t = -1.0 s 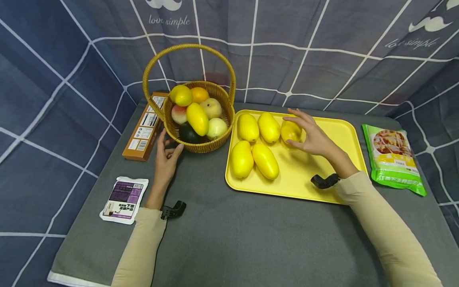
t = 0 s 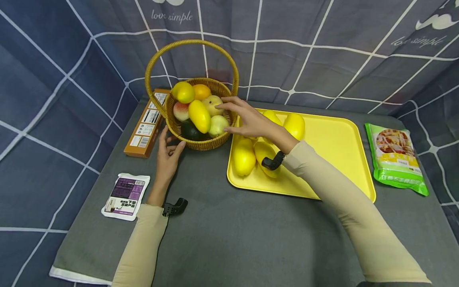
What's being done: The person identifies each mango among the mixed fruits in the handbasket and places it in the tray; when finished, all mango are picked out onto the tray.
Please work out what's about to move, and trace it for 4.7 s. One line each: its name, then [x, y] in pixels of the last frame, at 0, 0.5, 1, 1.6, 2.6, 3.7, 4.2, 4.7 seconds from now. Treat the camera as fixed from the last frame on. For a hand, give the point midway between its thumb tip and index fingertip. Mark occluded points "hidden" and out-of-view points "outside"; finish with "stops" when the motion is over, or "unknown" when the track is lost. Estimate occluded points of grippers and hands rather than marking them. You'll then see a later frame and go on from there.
yellow mango: [199, 116] [199, 116] [199, 116] [205, 118] [218, 118] [303, 115] [324, 122] [323, 130]
right hand: [218, 118] [196, 121] [194, 122] [201, 125] [216, 126] [305, 122] [325, 126] [327, 132]

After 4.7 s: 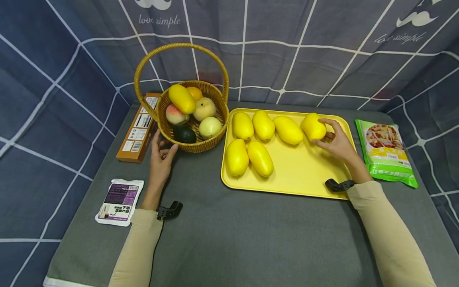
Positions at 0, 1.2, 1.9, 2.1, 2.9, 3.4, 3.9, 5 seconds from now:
yellow mango: [182, 99] [182, 99] [182, 99] [182, 99] [180, 98] [180, 97] [181, 97] [218, 109]
right hand: [317, 129] [310, 121] [233, 107] [215, 110] [180, 99] [174, 101] [174, 101] [215, 116]

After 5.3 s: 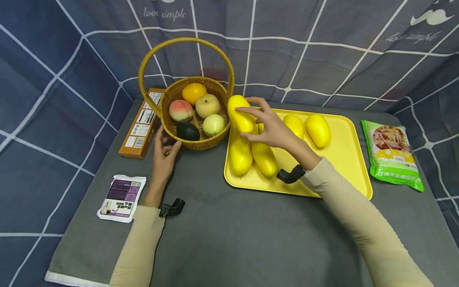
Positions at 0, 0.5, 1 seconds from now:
yellow mango: [241, 114] [272, 130] [289, 153]
right hand: [237, 122] [269, 138] [287, 160]

